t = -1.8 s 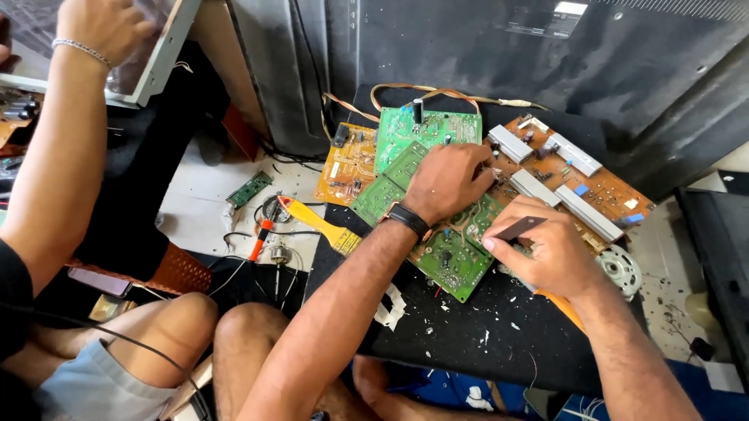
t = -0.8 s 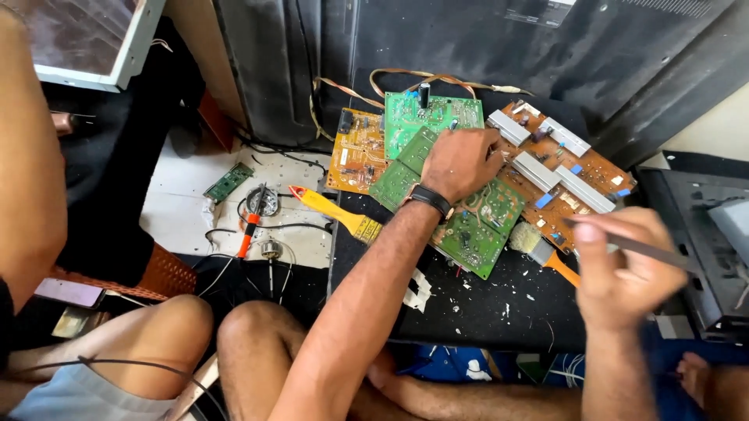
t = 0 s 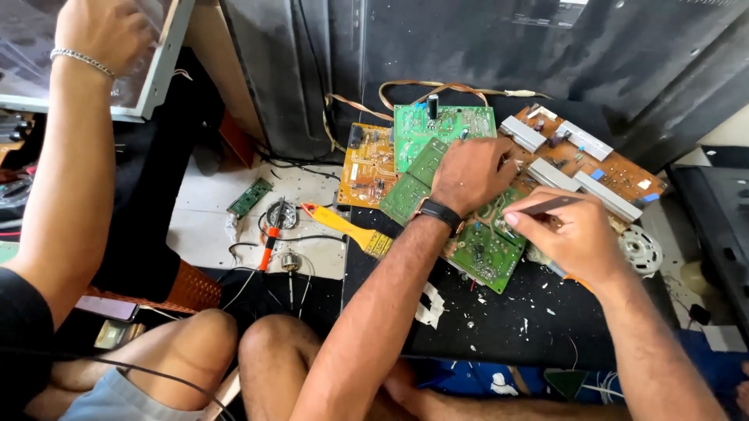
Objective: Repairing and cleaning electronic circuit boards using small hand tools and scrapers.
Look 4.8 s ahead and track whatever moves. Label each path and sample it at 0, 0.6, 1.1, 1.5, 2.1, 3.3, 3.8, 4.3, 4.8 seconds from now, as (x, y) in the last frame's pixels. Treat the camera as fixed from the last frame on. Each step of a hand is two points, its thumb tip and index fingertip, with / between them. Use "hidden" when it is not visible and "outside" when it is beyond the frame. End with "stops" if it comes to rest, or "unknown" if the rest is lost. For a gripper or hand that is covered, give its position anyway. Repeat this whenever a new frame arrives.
flat dark metal scraper: (543, 207) (529, 224) stops
right hand: (512, 221)/(509, 216) (502, 230)/(498, 227) stops

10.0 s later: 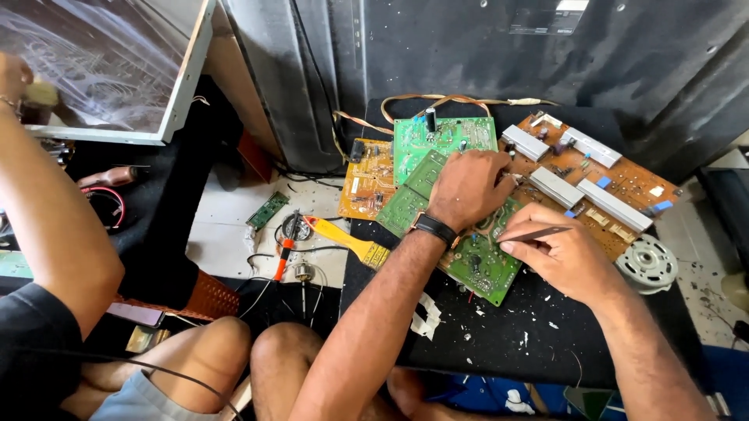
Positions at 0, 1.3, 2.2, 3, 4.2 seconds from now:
dark green circuit board: (458, 228) (459, 227) (452, 226) (457, 212) (457, 212)
flat dark metal scraper: (536, 235) (536, 231) (537, 230) (539, 203) (522, 202)
left hand: (505, 178)/(500, 175) (505, 178)/(502, 175) (512, 178)/(506, 176) (526, 162)/(523, 148) (496, 174)/(491, 171)
right hand: (506, 248)/(505, 241) (507, 246)/(506, 238) (510, 240)/(505, 241) (519, 217)/(521, 217) (502, 215)/(505, 217)

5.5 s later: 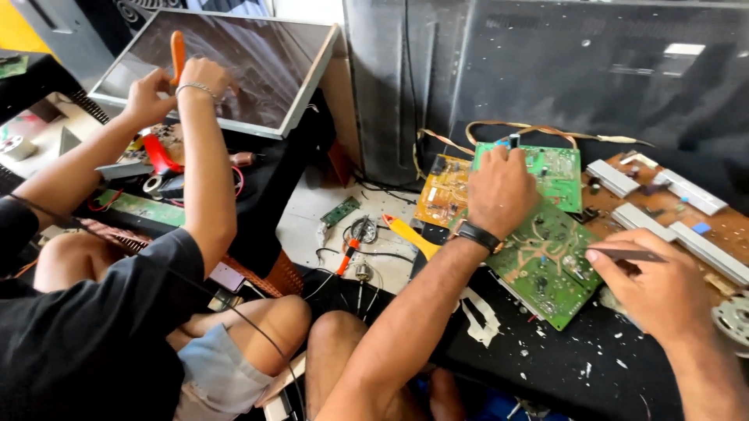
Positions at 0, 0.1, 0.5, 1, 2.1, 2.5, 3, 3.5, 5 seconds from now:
dark green circuit board: (541, 251) (539, 253) (531, 253) (530, 247) (528, 259) (525, 261) (527, 259) (529, 258) (533, 250)
flat dark metal scraper: (627, 255) (631, 256) (637, 256) (666, 255) (607, 253) (605, 254) (604, 254) (603, 254) (597, 248)
left hand: (521, 175)/(515, 162) (514, 177)/(506, 167) (512, 182)/(492, 174) (504, 169)/(487, 171) (550, 199)/(549, 195) (546, 200)/(549, 197) (561, 192)/(565, 182) (562, 182)/(554, 178) (559, 206)/(560, 191)
right hand: (597, 255)/(604, 250) (601, 254)/(608, 251) (612, 251)/(611, 245) (622, 252)/(622, 239) (573, 259)/(568, 258) (574, 261)/(571, 259) (571, 261)/(569, 257) (570, 260)/(569, 257) (573, 256)/(573, 251)

